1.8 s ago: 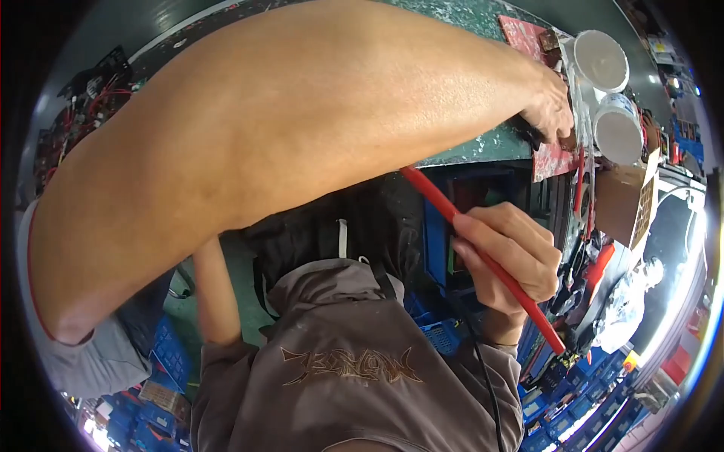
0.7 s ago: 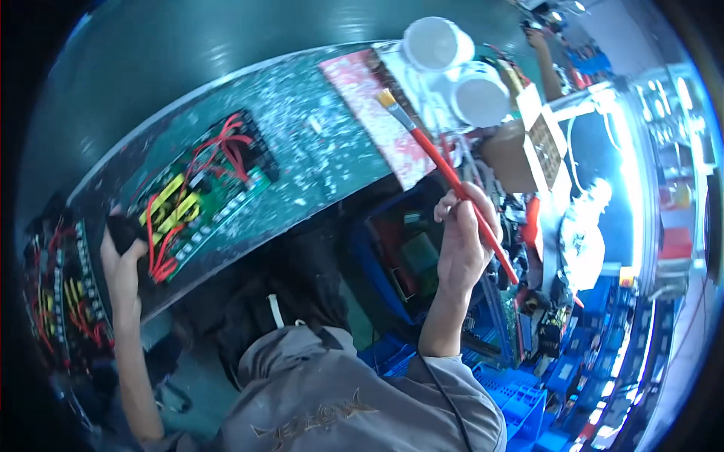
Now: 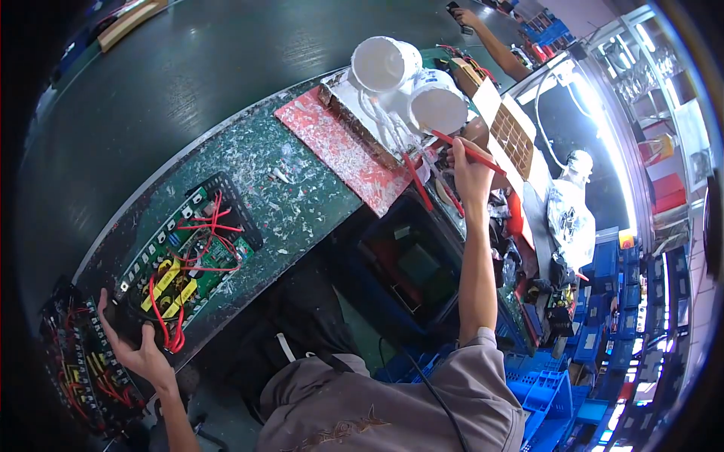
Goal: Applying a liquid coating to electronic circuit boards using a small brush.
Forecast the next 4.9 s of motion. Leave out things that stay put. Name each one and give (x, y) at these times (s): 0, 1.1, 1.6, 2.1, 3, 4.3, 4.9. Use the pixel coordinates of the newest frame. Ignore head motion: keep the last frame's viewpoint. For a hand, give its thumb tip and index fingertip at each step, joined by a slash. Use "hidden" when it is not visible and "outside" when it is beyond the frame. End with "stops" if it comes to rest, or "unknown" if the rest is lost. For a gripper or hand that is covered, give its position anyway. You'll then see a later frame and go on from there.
red-handled brush: (462, 148) (253, 356) (242, 368) (250, 349) (263, 333) (321, 286) (278, 320)
green circuit board with red wires: (183, 262) (226, 285) (229, 277) (221, 280) (215, 283) (207, 284) (209, 283)
left hand: (145, 325)/(108, 291) (178, 338)/(137, 320) (181, 340)/(143, 316) (176, 335)/(135, 316) (170, 336)/(135, 317) stops
right hand: (458, 142)/(456, 140) (295, 396)/(283, 375) (277, 399)/(258, 385) (283, 391)/(268, 371) (295, 378)/(289, 345) (349, 326)/(344, 298) (309, 368)/(307, 321)

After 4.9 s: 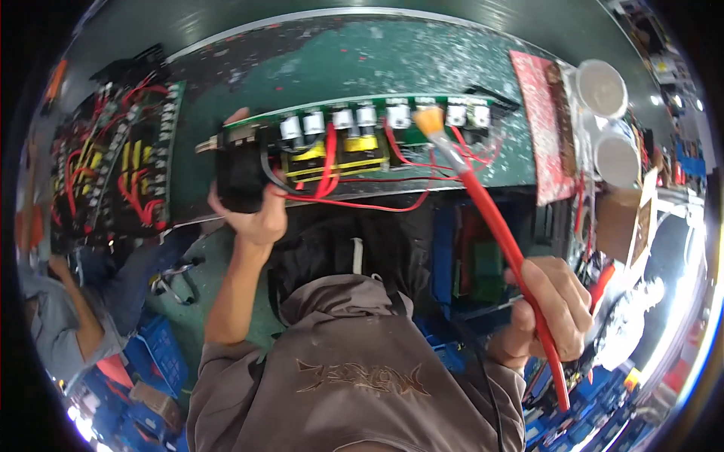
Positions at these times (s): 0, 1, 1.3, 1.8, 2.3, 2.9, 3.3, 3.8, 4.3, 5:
red-handled brush: (506, 243) (532, 240) (535, 243) (563, 240) (588, 229) (605, 211) (612, 200) (618, 248) (618, 279) (593, 193)
green circuit board with red wires: (356, 145) (355, 140) (349, 133) (361, 126) (302, 96) (281, 99) (282, 103) (316, 91) stops
left hand: (280, 168)/(241, 125) (280, 167)/(246, 120) (272, 160)/(238, 120) (281, 157)/(253, 119) (203, 116)/(202, 105) (186, 115)/(181, 109) (187, 123)/(174, 117) (148, 114)/(164, 137) (588, 231)/(585, 225) (448, 257)/(451, 255)
right hand: (518, 312)/(532, 262) (527, 301)/(548, 266) (529, 298)/(542, 261) (577, 263)/(572, 226) (589, 257)/(587, 232) (606, 214)/(599, 205) (616, 203)/(604, 191) (601, 266)/(595, 251) (593, 336)/(585, 312) (593, 204)/(589, 195)

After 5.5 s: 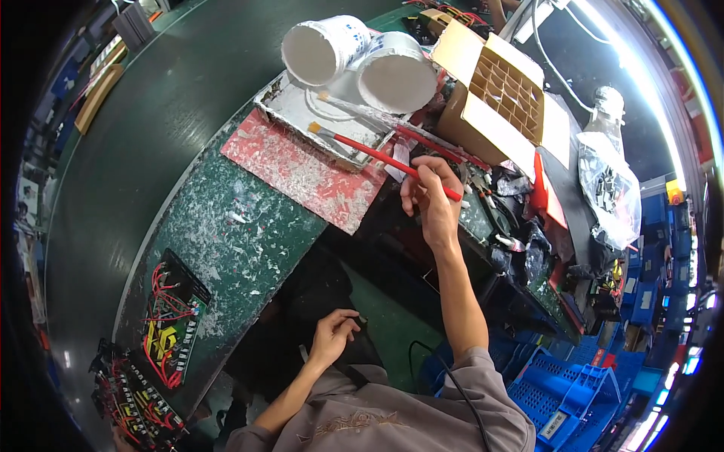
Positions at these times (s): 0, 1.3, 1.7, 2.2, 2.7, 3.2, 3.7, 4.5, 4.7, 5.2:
red-handled brush: (385, 158) (404, 161) stops
left hand: (351, 322)/(358, 314) (332, 333)/(336, 328) (341, 321)/(344, 316) (348, 318)/(351, 313) (349, 313)/(352, 308) (348, 309)/(350, 302) (357, 305)/(360, 296) (371, 295)/(374, 284) stops
right hand: (423, 166)/(413, 165) (521, 106)/(515, 102) (539, 106)/(537, 105) (493, 106)/(500, 112) (496, 97)/(498, 99) (496, 94)/(505, 103) (507, 107)/(505, 102) (506, 90)/(509, 95) (507, 83)/(509, 91) (508, 83)/(508, 85)

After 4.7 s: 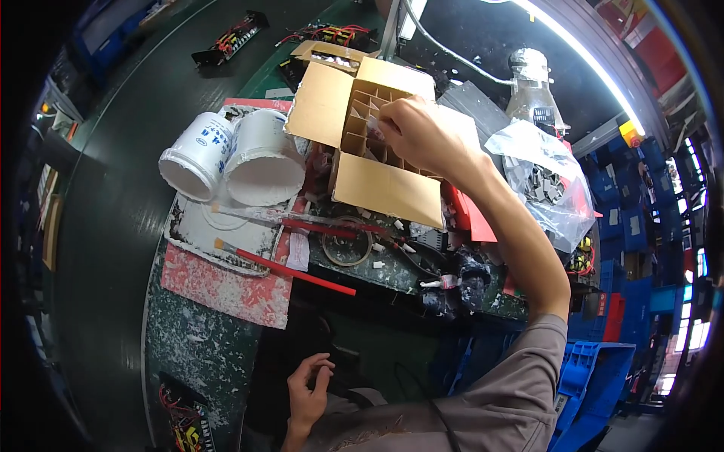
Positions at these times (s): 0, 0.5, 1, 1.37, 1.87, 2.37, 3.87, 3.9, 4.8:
white glue tube: (374, 128) (377, 130) (374, 122) (381, 125) (393, 119) (150, 284) (210, 432) (215, 434) (389, 341)
left hand: (326, 367)/(326, 356) (323, 371)/(324, 359) (366, 102)/(364, 90) (375, 122)/(369, 114) (383, 107)/(373, 104) (130, 289)/(134, 296) (215, 438)/(202, 431) (226, 441)/(211, 434) (286, 408)/(282, 395)
right hand: (381, 123)/(389, 126) (382, 122)/(387, 119) (379, 116)/(386, 119) (396, 126)/(387, 126) (416, 122)/(407, 117) (500, 184)/(491, 191) (228, 439)/(226, 436) (224, 445)/(221, 443) (438, 334)/(427, 334)

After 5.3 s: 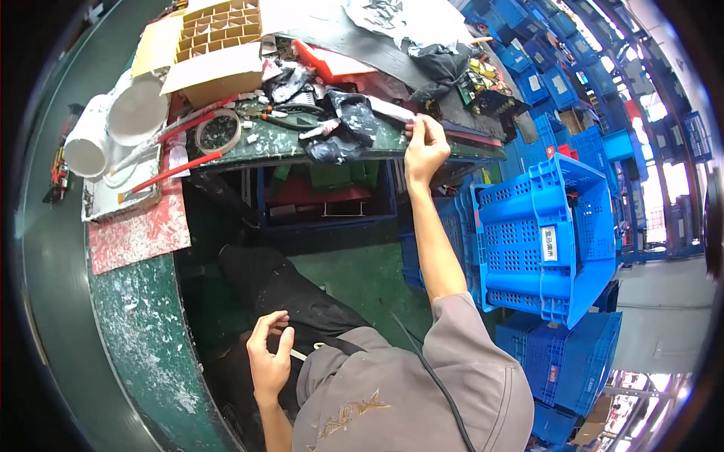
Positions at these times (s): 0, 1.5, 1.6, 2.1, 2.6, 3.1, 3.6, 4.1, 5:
green circuit board with red wires: (62, 158) (62, 158) (62, 158) (67, 205) (50, 226) hidden (190, 411) (183, 388) (190, 367)
left hand: (288, 330)/(285, 316) (111, 397)/(109, 390) (78, 336)/(78, 330) (53, 246)/(49, 252) unknown
right hand: (418, 117)/(417, 115) (201, 362)/(199, 365) (223, 350)/(220, 351) (251, 331)/(255, 334) (264, 329)/(262, 330) (270, 345)/(265, 346) (268, 371)/(266, 376) (183, 368)/(136, 351) (208, 415)/(159, 413)

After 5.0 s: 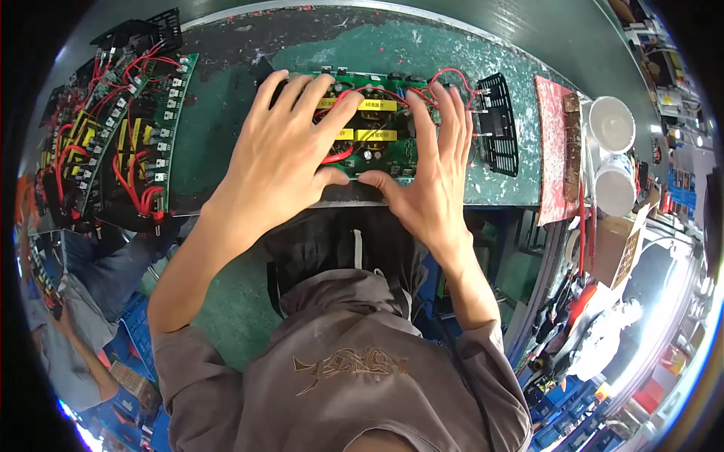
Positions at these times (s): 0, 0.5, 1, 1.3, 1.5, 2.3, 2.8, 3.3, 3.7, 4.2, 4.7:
green circuit board with red wires: (379, 127) (398, 140) (412, 143) (421, 135) (418, 131) (412, 119) (413, 126) (426, 132) (427, 129) (432, 131) (435, 131)
left hand: (333, 171)/(358, 93) (326, 162)/(359, 88) (398, 160)/(422, 103) (409, 169)/(420, 109) (416, 168)/(420, 114) (369, 116)/(346, 74) (362, 114)/(348, 81) (372, 113)/(356, 77) (418, 133)/(404, 77) (417, 132)/(404, 85) (430, 134)/(429, 74)
right hand: (366, 174)/(409, 95) (386, 163)/(441, 94) (494, 225)/(517, 207) (520, 253)/(521, 243) (526, 261)/(528, 253) (499, 249)/(498, 242) unknown

